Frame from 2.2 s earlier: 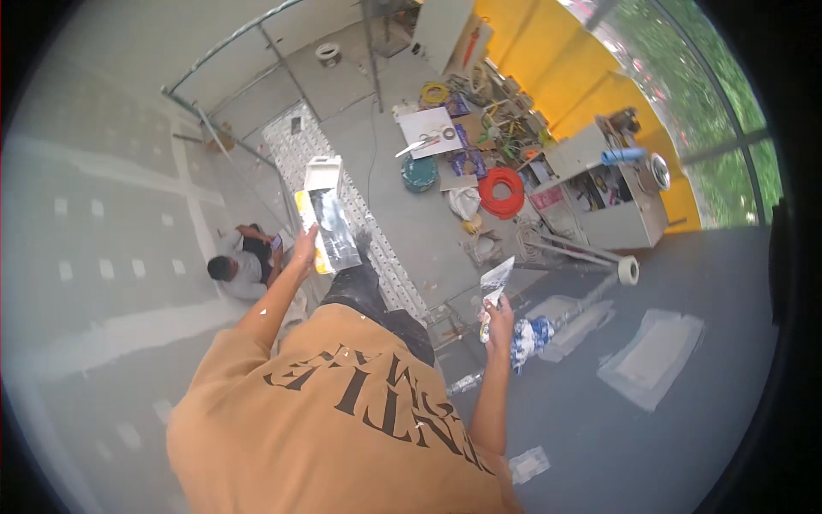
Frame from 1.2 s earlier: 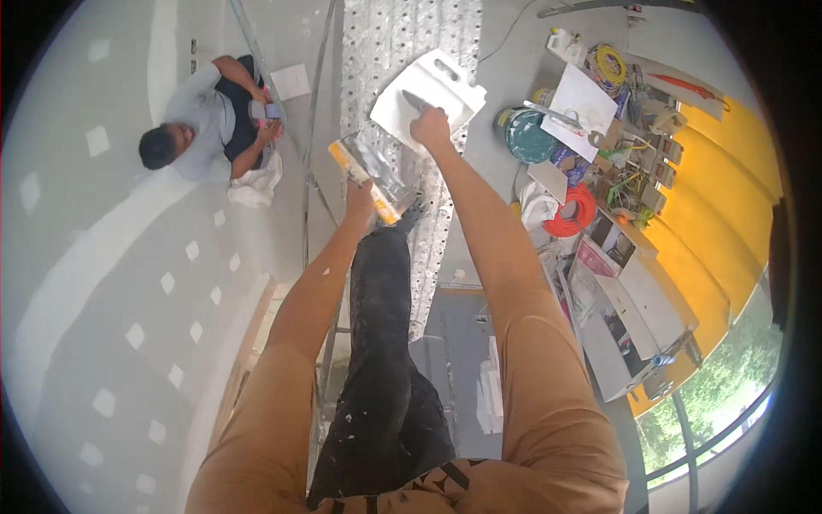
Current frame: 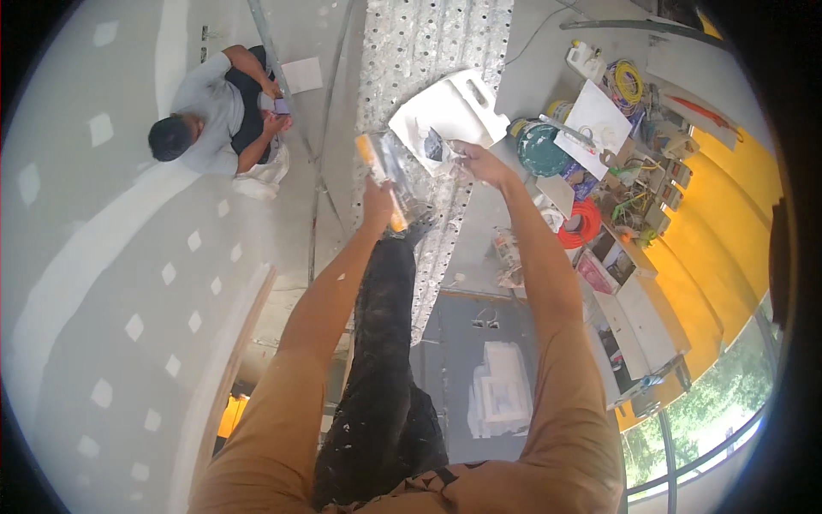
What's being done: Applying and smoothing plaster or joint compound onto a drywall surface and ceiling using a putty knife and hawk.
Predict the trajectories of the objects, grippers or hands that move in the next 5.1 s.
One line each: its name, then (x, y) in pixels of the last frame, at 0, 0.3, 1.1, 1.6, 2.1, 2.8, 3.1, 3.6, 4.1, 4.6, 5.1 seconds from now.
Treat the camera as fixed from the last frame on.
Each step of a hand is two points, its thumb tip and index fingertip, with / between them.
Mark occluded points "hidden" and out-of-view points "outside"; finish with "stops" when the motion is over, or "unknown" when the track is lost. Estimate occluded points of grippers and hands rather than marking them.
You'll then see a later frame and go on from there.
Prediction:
wide skimming blade with yellow grip: (388, 177) (391, 175) (612, 469) outside outside outside outside outside outside outside outside
putty knife: (439, 148) (496, 182) (611, 494) outside outside outside outside outside outside outside outside
left hand: (394, 177)/(377, 168) (382, 177)/(371, 161) (611, 485)/(632, 452) outside outside outside outside outside outside outside outside
right hand: (461, 161)/(451, 145) (508, 206)/(505, 178) (578, 494)/outside outside outside outside outside outside outside outside outside

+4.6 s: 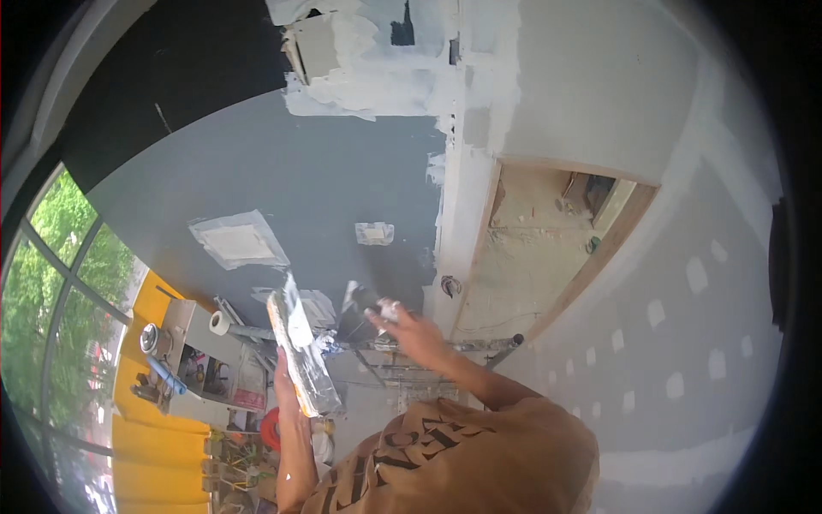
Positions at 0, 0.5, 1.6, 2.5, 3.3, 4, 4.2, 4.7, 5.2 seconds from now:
wide skimming blade with yellow grip: (303, 350) (330, 304) (310, 342) (322, 275) (326, 329) (323, 320) (329, 310) (339, 303) (330, 333)
putty knife: (366, 303) (436, 277) (319, 182) (372, 267) (332, 133) (381, 129) (404, 128) (450, 127) (317, 127)
left hand: (280, 346)/(299, 334) (303, 304)/(319, 296) (287, 347)/(298, 338) (299, 277)/(300, 274) (304, 331)/(315, 326) (302, 318)/(316, 314) (307, 308)/(321, 305) (314, 304)/(327, 302) (307, 336)/(318, 330)
right hand: (400, 331)/(371, 315) (437, 298)/(436, 286) (339, 189)/(328, 177) (395, 263)/(377, 267) (353, 141)/(344, 135) (403, 142)/(396, 136) (425, 142)/(416, 133) (460, 146)/(451, 135) (336, 140)/(327, 131)

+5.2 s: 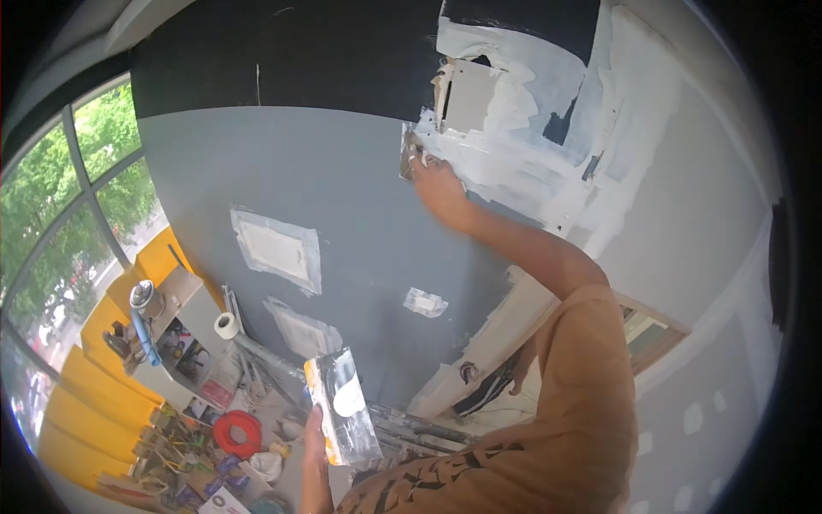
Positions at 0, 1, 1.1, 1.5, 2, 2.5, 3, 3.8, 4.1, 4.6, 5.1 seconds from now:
wide skimming blade with yellow grip: (342, 407) (344, 395) (343, 402) (332, 418) (367, 381) (413, 353) (399, 318) (408, 335) (405, 339) (336, 360) (337, 372)
putty knife: (412, 153) (407, 175) (410, 166) (441, 169) (534, 204) (499, 310) (514, 314) (467, 362) (475, 359) (580, 91) (539, 160)
left hand: (315, 404)/(328, 396) (319, 390)/(332, 383) (317, 400)/(330, 392) (311, 413)/(323, 405) (345, 374)/(358, 371) (398, 345)/(412, 344) (382, 312)/(387, 307) (379, 327)/(386, 314) (372, 334)/(380, 319) (312, 353)/(334, 348) (314, 366)/(330, 358)
right hand: (431, 180)/(423, 164) (428, 201)/(420, 184) (423, 191)/(415, 174) (454, 191)/(450, 177) (546, 229)/(543, 208) (527, 345)/(511, 322) (514, 346)/(511, 321) (494, 376)/(471, 364) (496, 372)/(474, 359) (572, 121)/(581, 92) (531, 186)/(539, 155)

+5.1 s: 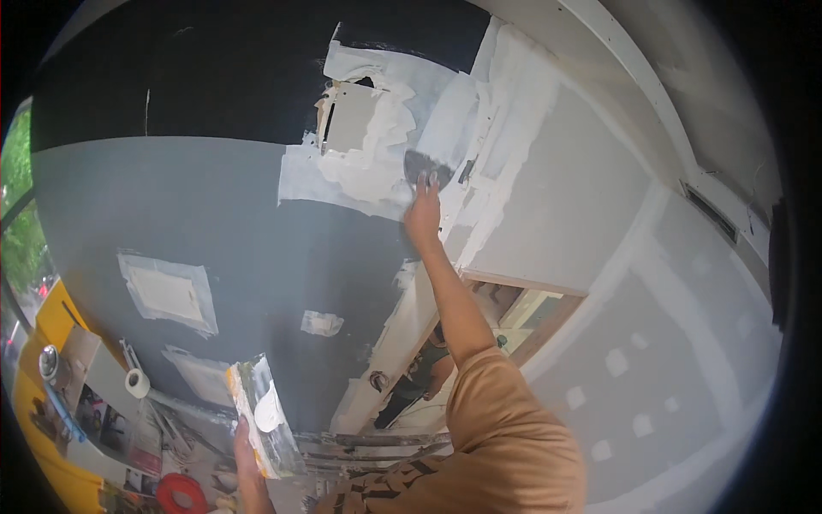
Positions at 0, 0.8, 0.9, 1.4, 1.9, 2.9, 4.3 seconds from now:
wide skimming blade with yellow grip: (263, 416) (262, 415) (259, 414) (263, 412) (273, 407) (268, 410) (316, 354)
putty knife: (428, 172) (439, 190) (438, 200) (483, 112) (483, 96) (498, 74) (432, 410)
left hand: (239, 416)/(251, 403) (238, 413)/(255, 402) (236, 412)/(253, 402) (242, 410)/(261, 399) (253, 401)/(268, 393) (247, 408)/(264, 399) (292, 354)/(297, 344)
right hand: (421, 198)/(428, 168) (433, 218)/(438, 185) (437, 221)/(441, 189) (473, 144)/(482, 113) (476, 127)/(486, 94) (491, 98)/(494, 70) (443, 434)/(434, 413)

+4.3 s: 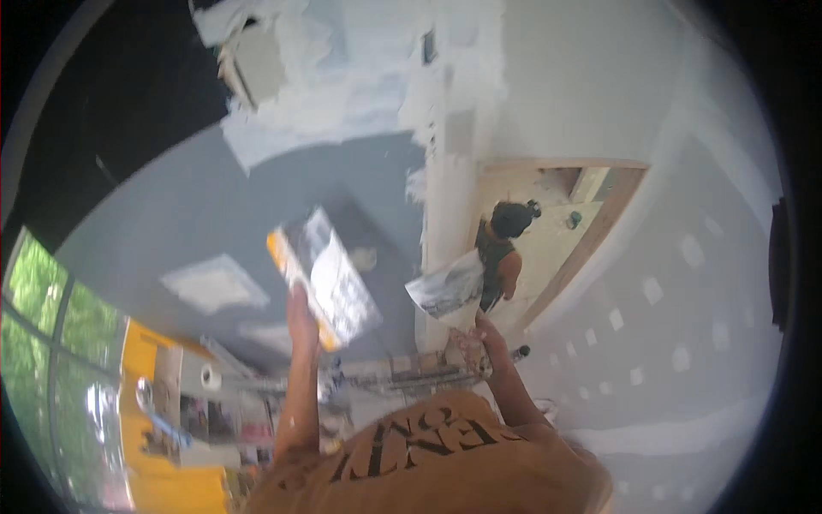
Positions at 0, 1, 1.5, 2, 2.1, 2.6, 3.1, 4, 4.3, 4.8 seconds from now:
wide skimming blade with yellow grip: (322, 278) (353, 277) (334, 311) (332, 307) (335, 303) (348, 262) (389, 269) (344, 291) (336, 320) (334, 331)
putty knife: (453, 301) (496, 139) (452, 70) (450, 60) (456, 74) (438, 303) (430, 299) (468, 99) (444, 66) (451, 62)
left hand: (296, 284)/(306, 275) (325, 268)/(351, 261) (307, 308)/(328, 296) (306, 305)/(327, 297) (310, 300)/(331, 291) (325, 270)/(327, 265) (367, 264)/(362, 255) (317, 280)/(343, 273) (308, 314)/(331, 304) (306, 331)/(327, 319)
right hand: (469, 325)/(460, 303) (492, 159)/(490, 129) (461, 101)/(458, 66) (458, 96)/(455, 62) (465, 117)/(463, 80) (464, 321)/(446, 305) (458, 311)/(438, 299) (474, 137)/(473, 102) (447, 100)/(444, 70) (456, 101)/(455, 68)

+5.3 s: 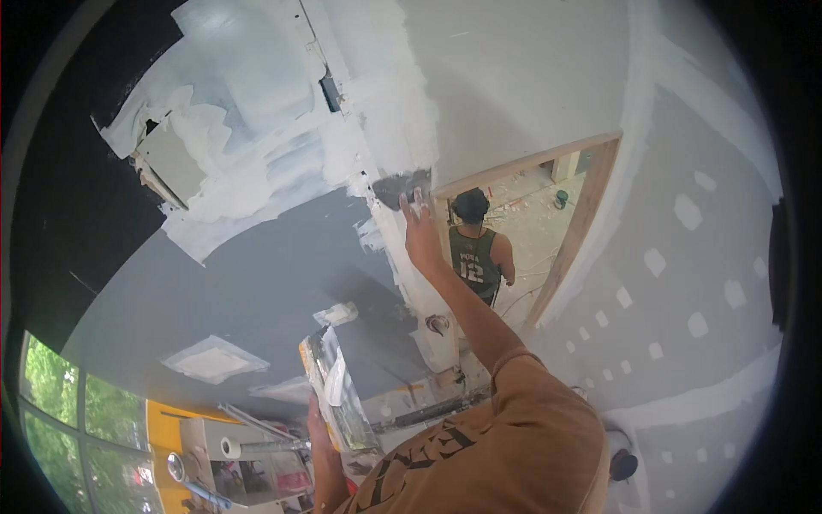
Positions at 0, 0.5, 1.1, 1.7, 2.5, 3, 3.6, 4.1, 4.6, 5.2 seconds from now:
wide skimming blade with yellow grip: (335, 389) (345, 373) (346, 402) (341, 393) (303, 361) (313, 353) (320, 378) (307, 413) stops
putty knife: (405, 191) (384, 151) (392, 200) (397, 210) (406, 310) (395, 360) (415, 254) (398, 193) (409, 198) (402, 184)
left hand: (307, 389)/(328, 376) (318, 375)/(342, 364) (316, 403)/(337, 389) (313, 393)/(335, 381) (277, 368)/(292, 354) (290, 364)/(295, 352) (290, 382)/(304, 368) (283, 417)/(298, 404) stops
right hand: (414, 225)/(405, 193) (402, 195)/(387, 158) (399, 232)/(391, 204) (410, 250)/(399, 221) (427, 335)/(414, 317) (423, 367)/(406, 360) (408, 261)/(411, 241) (363, 210)/(397, 198) (381, 219)/(410, 202) (371, 204)/(405, 185)

